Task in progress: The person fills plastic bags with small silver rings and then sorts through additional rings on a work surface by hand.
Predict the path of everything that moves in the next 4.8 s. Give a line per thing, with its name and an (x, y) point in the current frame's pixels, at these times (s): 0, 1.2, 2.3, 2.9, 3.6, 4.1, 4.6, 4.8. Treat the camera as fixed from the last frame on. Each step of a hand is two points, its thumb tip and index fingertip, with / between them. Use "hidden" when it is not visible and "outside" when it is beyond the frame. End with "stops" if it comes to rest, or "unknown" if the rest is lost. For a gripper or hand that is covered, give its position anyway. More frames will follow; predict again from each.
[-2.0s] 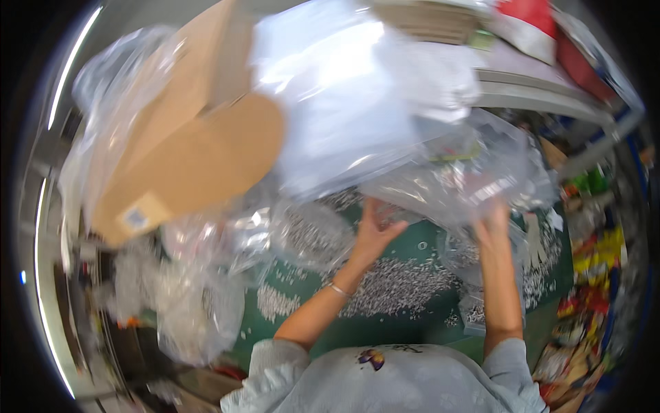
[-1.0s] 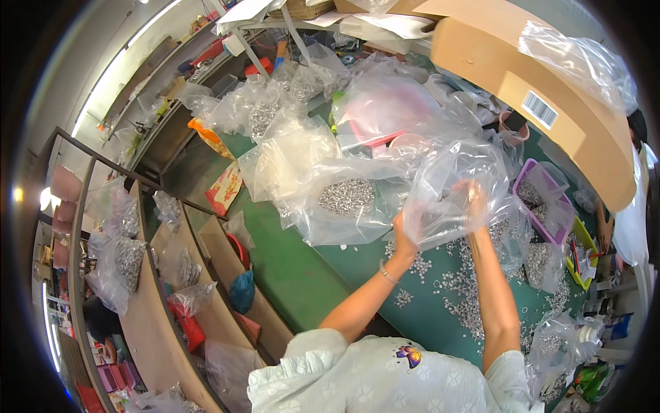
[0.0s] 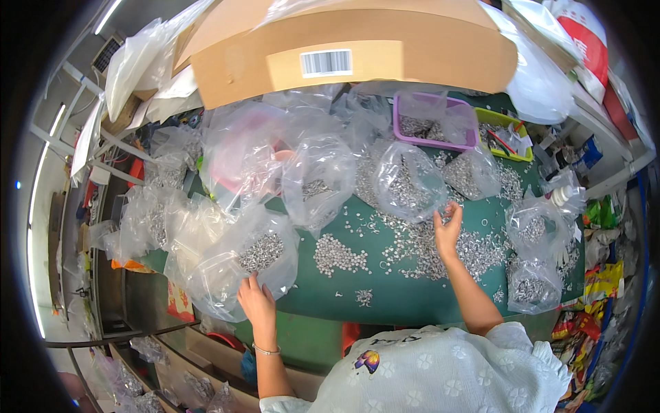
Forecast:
clear plastic bag for silver rings: (472, 173) (475, 166) (426, 269) (456, 287) (427, 281) stops
wide clear plastic bag of silver parts: (535, 227) (535, 227) (535, 227) (535, 227) (519, 223) (537, 207) (545, 171) (539, 151)
left hand: (264, 288)/(255, 273) (463, 183)/(445, 166) (404, 285)/(407, 284) (422, 303)/(428, 308) (417, 292)/(424, 270) (432, 291)/(429, 270) stops
right hand: (432, 214)/(447, 202) (482, 164)/(476, 162) (440, 272)/(436, 273) (436, 271)/(435, 269) (514, 231)/(537, 218) (563, 203)/(558, 201) (582, 156)/(581, 159) (576, 133)/(576, 136)

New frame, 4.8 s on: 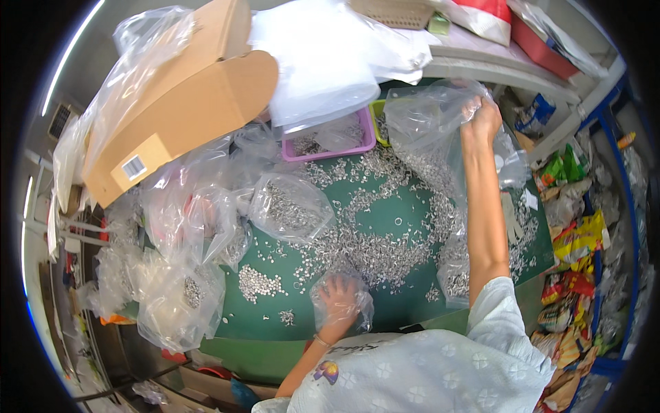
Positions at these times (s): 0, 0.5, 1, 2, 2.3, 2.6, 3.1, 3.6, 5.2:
clear plastic bag for silver rings: (341, 299) (345, 299) (348, 298) (349, 299) (351, 297) (349, 300) (345, 302) (346, 301) (206, 332)
wide clear plastic bag of silver parts: (431, 132) (418, 127) hidden hidden hidden hidden (391, 89) (391, 89) hidden
small clear plastic bag of silver parts: hidden hidden hidden (403, 141) (397, 159) (404, 162) (433, 167) (434, 172) hidden
left hand: (361, 301)/(352, 281) (359, 297)/(355, 283) (359, 296)/(357, 283) (362, 300)/(359, 284) (362, 297)/(360, 279) (359, 300)/(360, 282) (358, 302)/(351, 282) (343, 323)/(319, 306) (200, 337)/(212, 313)
right hand: (481, 93)/(479, 97) (462, 63)/(458, 58) (436, 61)/(435, 58) (420, 124)/(421, 124) (416, 146)/(410, 138) (426, 150)/(415, 139) (455, 156)/(447, 143) (376, 317)/(356, 281) (163, 283)/(170, 291)

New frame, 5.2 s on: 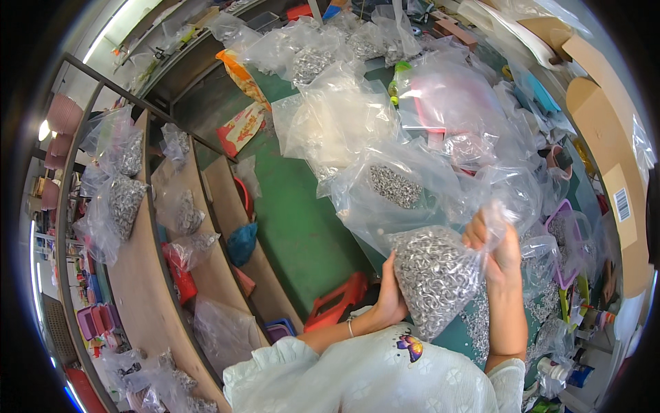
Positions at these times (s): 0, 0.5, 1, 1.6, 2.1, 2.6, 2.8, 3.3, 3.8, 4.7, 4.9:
clear plastic bag for silver rings: (435, 274) (396, 228) (391, 211) (401, 197) (394, 195) (403, 193) (402, 195) (400, 192) (404, 187) (423, 159) (428, 152)
left hand: (393, 248)/(429, 248) (373, 230)/(383, 224) (393, 217)/(371, 210) (411, 207)/(375, 187) (392, 189)/(366, 185) (399, 175)/(380, 161) (396, 156)/(385, 156) (385, 158)/(388, 157) (385, 156)/(381, 158) (395, 112)/(386, 128) (405, 105)/(398, 117)
right hand: (492, 210)/(482, 220) (415, 204)/(405, 202) (398, 193)/(383, 200) (409, 171)/(396, 170) (415, 178)/(413, 176) (406, 207)/(418, 205) (404, 220)/(411, 225) (414, 213)/(412, 231) (429, 204)/(427, 220) (459, 152)/(459, 166) (464, 150)/(457, 152)

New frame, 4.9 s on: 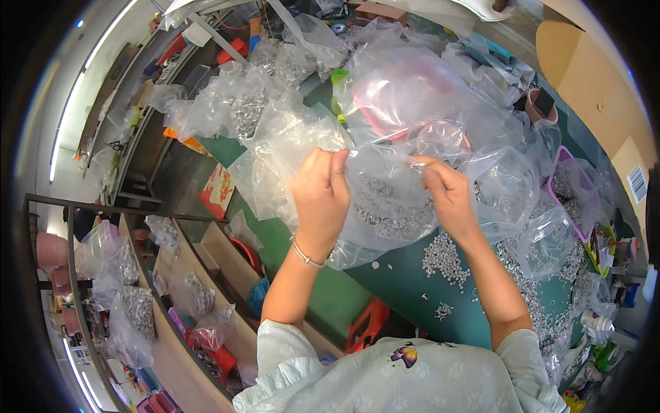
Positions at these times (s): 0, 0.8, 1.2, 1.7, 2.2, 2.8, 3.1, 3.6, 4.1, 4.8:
clear plastic bag for silver rings: (384, 196) (480, 195) (403, 190) (298, 148) (289, 141) (349, 176) (341, 171) (318, 167) (468, 329) (497, 260)
left hand: (335, 155)/(333, 173) (422, 241)/(405, 218) (357, 195)/(353, 194) (280, 131)/(275, 134) (276, 154)/(248, 138) (324, 167)/(327, 166) (290, 142)/(300, 150) (337, 199)/(303, 182) (467, 383)/(475, 383) (459, 311)/(474, 297)
right hand: (427, 173)/(420, 174) (537, 225)/(527, 219) (484, 293)/(476, 294) (481, 319)/(477, 320) (444, 282)/(449, 269) (414, 208)/(412, 207) (413, 192)/(410, 187) (451, 224)/(473, 203) (507, 347)/(487, 315) (494, 304)/(496, 292)

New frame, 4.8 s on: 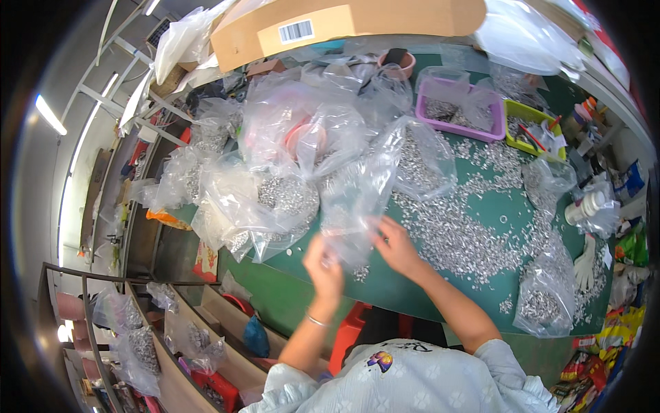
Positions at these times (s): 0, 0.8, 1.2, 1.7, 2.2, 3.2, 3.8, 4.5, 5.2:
clear plastic bag for silver rings: (359, 196) (262, 196) stops
heap of loose silver rings: (459, 240) (458, 240) (448, 243) (453, 243) (442, 244) (444, 241) (447, 238) (451, 240) (448, 243)
left hand: (331, 251)/(332, 230) (355, 254)/(358, 231) (345, 258)/(347, 246) (366, 236)/(369, 232) (359, 239)/(360, 227) (376, 283)/(378, 270) (400, 255)/(409, 238) (423, 271)/(435, 253) (433, 239)/(438, 235)
right hand: (375, 235)/(372, 223) (430, 239)/(448, 215) (419, 251)/(426, 233) (413, 242)/(416, 236) (385, 259)/(382, 246) (413, 263)/(412, 251) (438, 251)/(449, 233) (433, 281)/(444, 255) (466, 255)/(472, 249)

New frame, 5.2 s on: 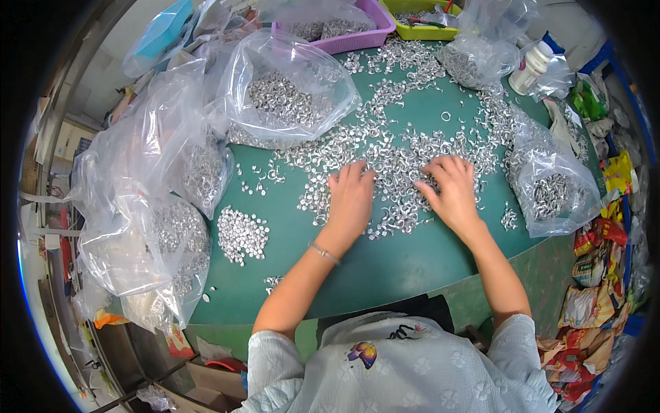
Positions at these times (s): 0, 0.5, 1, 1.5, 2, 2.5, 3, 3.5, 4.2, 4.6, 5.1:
heap of loose silver rings: (392, 181) (394, 177) (398, 173) (400, 167) (405, 165) (407, 165) (407, 165) (407, 165) (399, 164) stops
left hand: (369, 186)/(372, 176) (342, 210)/(343, 192) (394, 220)/(396, 210) (372, 208)/(389, 183) (389, 187)/(401, 171) (390, 196)/(390, 182) (391, 231)/(392, 201) (381, 224)/(386, 202) (378, 221)/(390, 203) (378, 222)/(394, 204) (385, 228)/(398, 209)
right hand: (425, 183)/(428, 172) (438, 191)/(442, 177) (408, 215)/(410, 205) (393, 206)/(395, 182) (393, 193)/(394, 175) (413, 196)/(412, 192) (605, 203)/(603, 202) (598, 192)/(599, 186) (422, 241)/(431, 197) (418, 241)/(428, 198) (428, 228)/(436, 197)

